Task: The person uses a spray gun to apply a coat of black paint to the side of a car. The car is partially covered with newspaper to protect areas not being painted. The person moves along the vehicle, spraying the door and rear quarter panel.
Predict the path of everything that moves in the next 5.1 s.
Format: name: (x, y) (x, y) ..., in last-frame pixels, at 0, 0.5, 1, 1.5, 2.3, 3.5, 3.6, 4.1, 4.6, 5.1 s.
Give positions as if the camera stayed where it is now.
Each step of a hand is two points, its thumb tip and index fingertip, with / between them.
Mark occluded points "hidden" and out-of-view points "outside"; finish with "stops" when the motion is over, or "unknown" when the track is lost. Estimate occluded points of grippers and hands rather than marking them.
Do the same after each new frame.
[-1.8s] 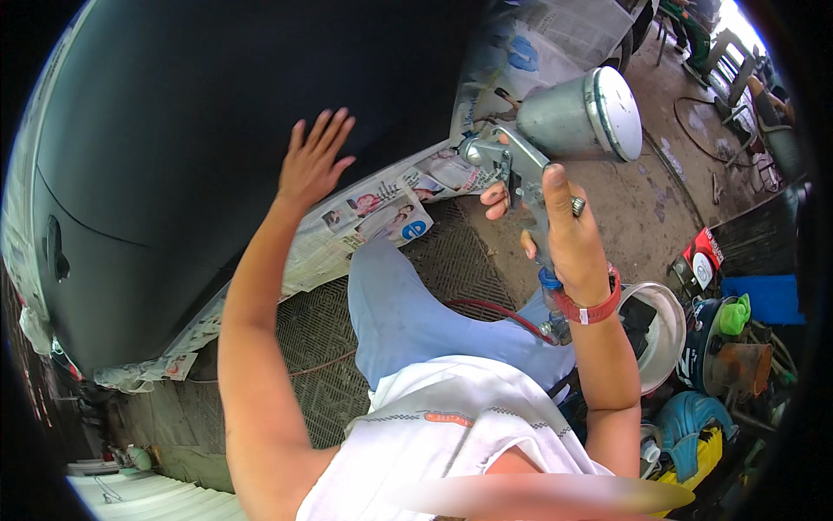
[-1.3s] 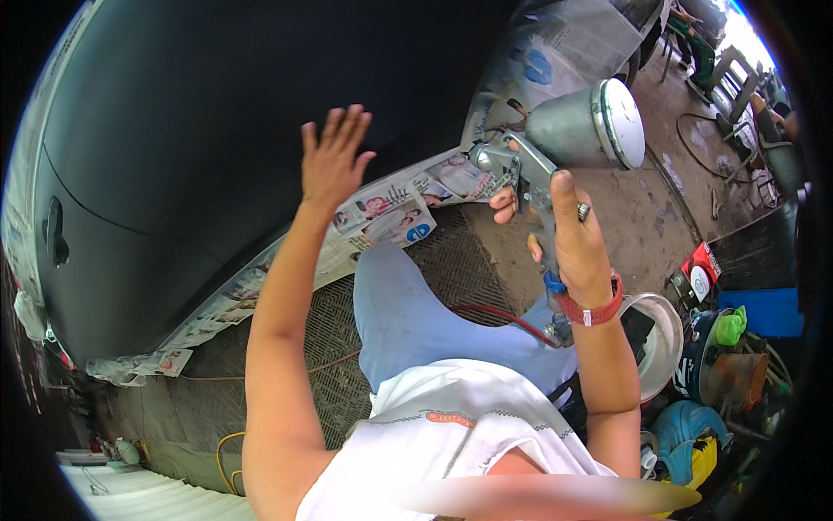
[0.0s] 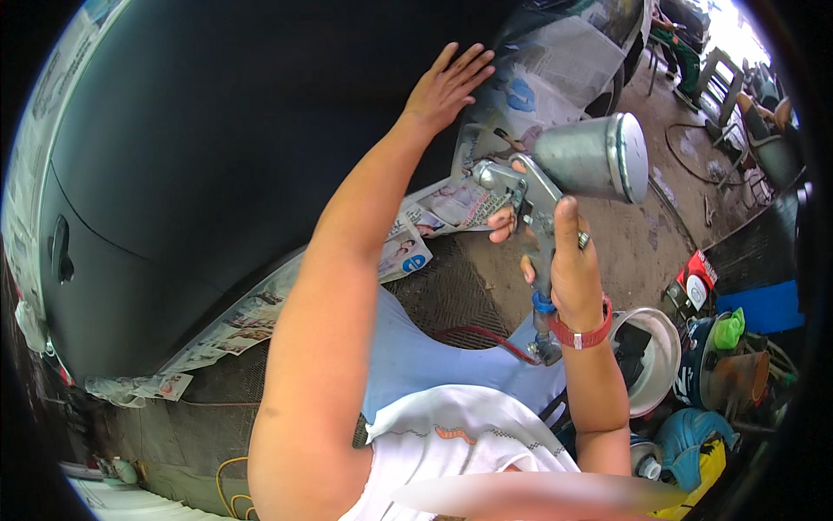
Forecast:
metal paint spray gun: (547, 190) (530, 202) (451, 237) (413, 269) (389, 273) (370, 279) (360, 277) (263, 242) hidden hidden
left hand: (466, 96)/(488, 63) (158, 111)/(106, 114) (381, 157)/(347, 125) (211, 283)/(217, 303) (280, 227)/(253, 257) (226, 263)/(211, 285) (210, 250)/(190, 274) (62, 177)/(34, 195) (83, 120)/(47, 154) (66, 284)/(49, 258)
right hand: (568, 191)/(512, 185) (565, 200)/(500, 180) (461, 237)/(420, 218) (417, 275)/(398, 250) (390, 278)/(380, 264) (373, 292)/(359, 269) (365, 290)/(351, 267) (256, 256)/(260, 221) unknown

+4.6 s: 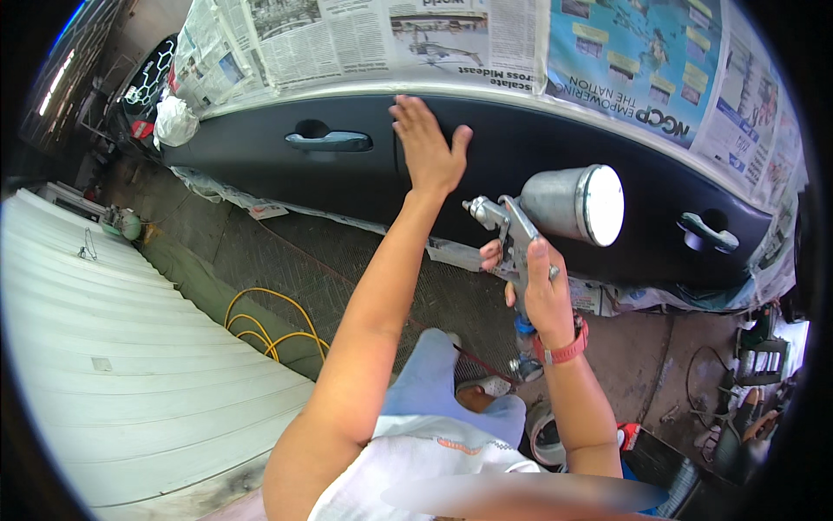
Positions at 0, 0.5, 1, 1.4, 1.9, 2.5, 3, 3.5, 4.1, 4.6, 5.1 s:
metal paint spray gun: (526, 229) (400, 184) (349, 175) (324, 200) (256, 175) (210, 167) (208, 172) (210, 171) (220, 174) (249, 187) (254, 206)
left hand: (461, 129)/(409, 100) (325, 150)/(314, 117) (345, 123)/(308, 110) (310, 124)/(287, 110) (265, 135)/(255, 114) (220, 141)/(220, 133) (217, 131)/(207, 122) (263, 139)/(254, 117) (249, 138)/(238, 123) (243, 134)/(229, 114) (199, 136)/(192, 129)
right hand: (539, 235)/(506, 210) (397, 179)/(402, 174) (339, 171)/(355, 166) (316, 200)/(330, 186) (245, 173)/(264, 173) (194, 164)/(226, 160) (192, 169)/(225, 166) (194, 168)/(226, 166) (202, 177)/(237, 171) (230, 194)/(263, 170) (239, 217)/(264, 187)

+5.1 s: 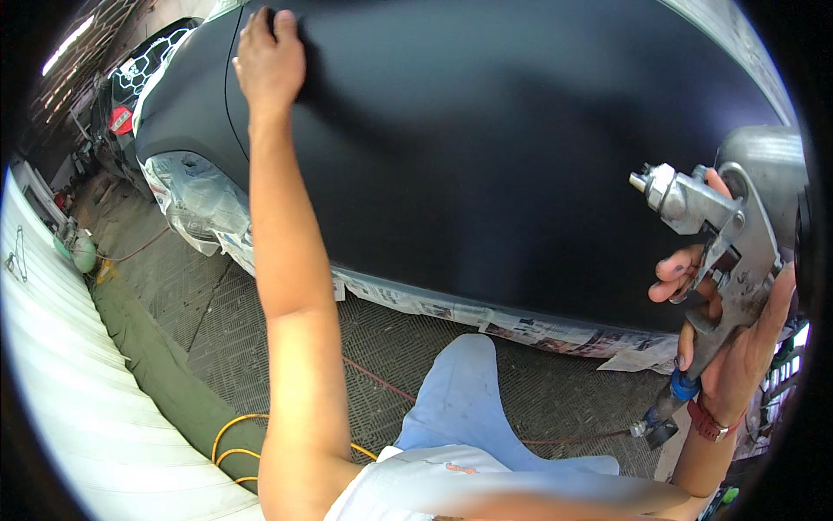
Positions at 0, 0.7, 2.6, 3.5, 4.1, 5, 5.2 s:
metal paint spray gun: (742, 234) (733, 244) (739, 240) (783, 251) (792, 299) (782, 357) (775, 359)
left hand: (284, 14)/(266, 3) outside outside (605, 40)/outside (586, 141)/(603, 69) (752, 206)/(757, 145) (698, 261)/(724, 218)
right hand: (791, 259)/(709, 184) (779, 261)/(708, 203) (787, 263)/(705, 210) unknown

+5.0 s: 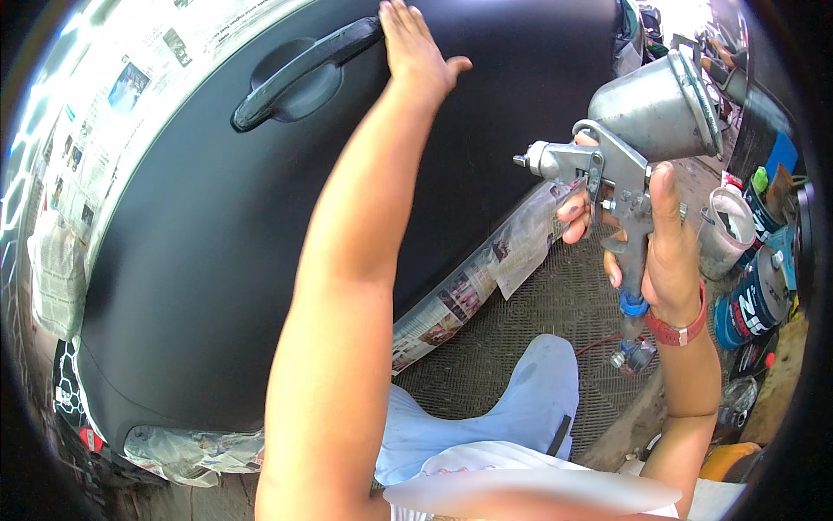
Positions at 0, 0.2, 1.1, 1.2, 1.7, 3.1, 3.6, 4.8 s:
metal paint spray gun: (625, 163) (619, 173) (563, 189) (552, 198) (542, 207) (566, 195) (574, 197) (533, 220)
left hand: (471, 58)/(421, 7) (476, 160)/(458, 101) (384, 80)/(316, 48) (394, 115)/(342, 66) (266, 134)/(240, 89) (423, 24)/outside (419, 135)/(395, 81) (291, 175)/(248, 133)
right hand: (671, 155)/(582, 154) (662, 165)/(580, 165) (604, 179)/(523, 175) (596, 189)/(513, 186) (589, 193)/(502, 188) (607, 183)/(526, 188) (611, 187)/(537, 186) (602, 215)/(488, 206)

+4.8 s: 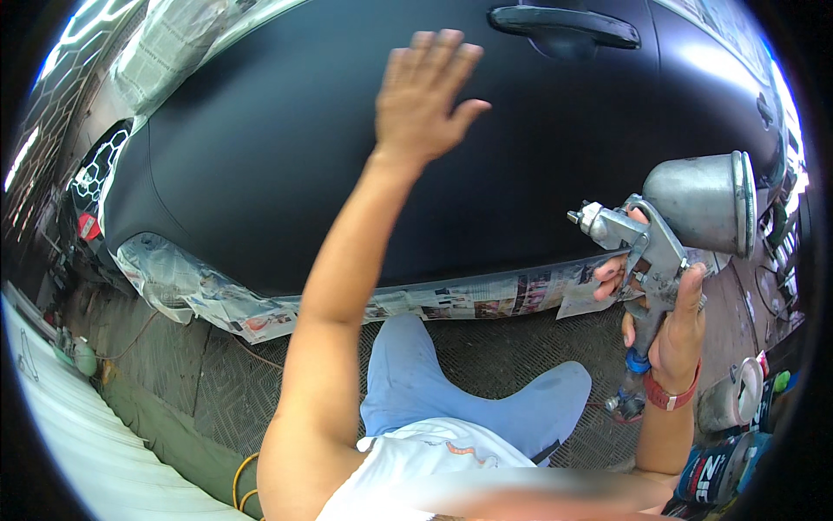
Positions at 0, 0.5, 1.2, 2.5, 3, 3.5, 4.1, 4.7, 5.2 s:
metal paint spray gun: (661, 241) (626, 185) (592, 201) (591, 192) (605, 199) (653, 244) (660, 274) (619, 264) (632, 282)
left hand: (486, 101)/(474, 47) (515, 72)/outside (153, 127)/(127, 116) (232, 242)/(204, 251) (181, 115)/(151, 98) (556, 102)/(548, 32) (589, 188)/(615, 155) (200, 213)/(177, 217) (405, 202)/(363, 173)
right hand: (706, 258)/(631, 216) (738, 208)/(570, 132) (741, 227)/(520, 135) (709, 220)/(540, 147) (721, 224)/(555, 157) (710, 265)/(616, 210) (703, 292)/(638, 252) (673, 272)/(586, 245) (672, 289)/(603, 266)

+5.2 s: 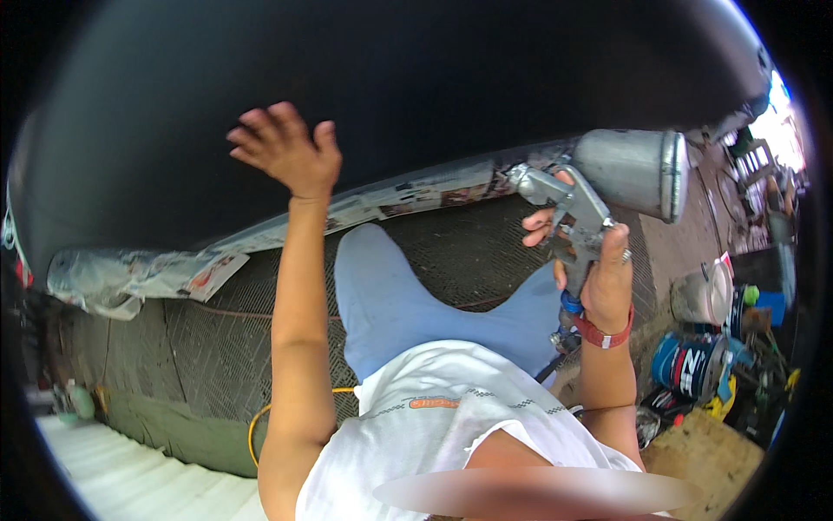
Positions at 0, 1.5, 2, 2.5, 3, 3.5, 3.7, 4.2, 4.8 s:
metal paint spray gun: (588, 206) (568, 231) (584, 240) (594, 252) (577, 246) (572, 253) (568, 252) (566, 259) (549, 247)
left hand: (327, 120)/(276, 103) (183, 234)/(184, 235) (340, 171)/(349, 188) (482, 113)/(504, 130) (406, 171)/(420, 134) unknown
right hand: (631, 228)/(555, 180) (598, 240)/(545, 222) (605, 242)/(558, 223) (617, 262)/(577, 238) (590, 253)/(559, 232) (584, 258)/(555, 236) (577, 258)/(551, 235) (579, 267)/(549, 248) (572, 259)/(528, 233)

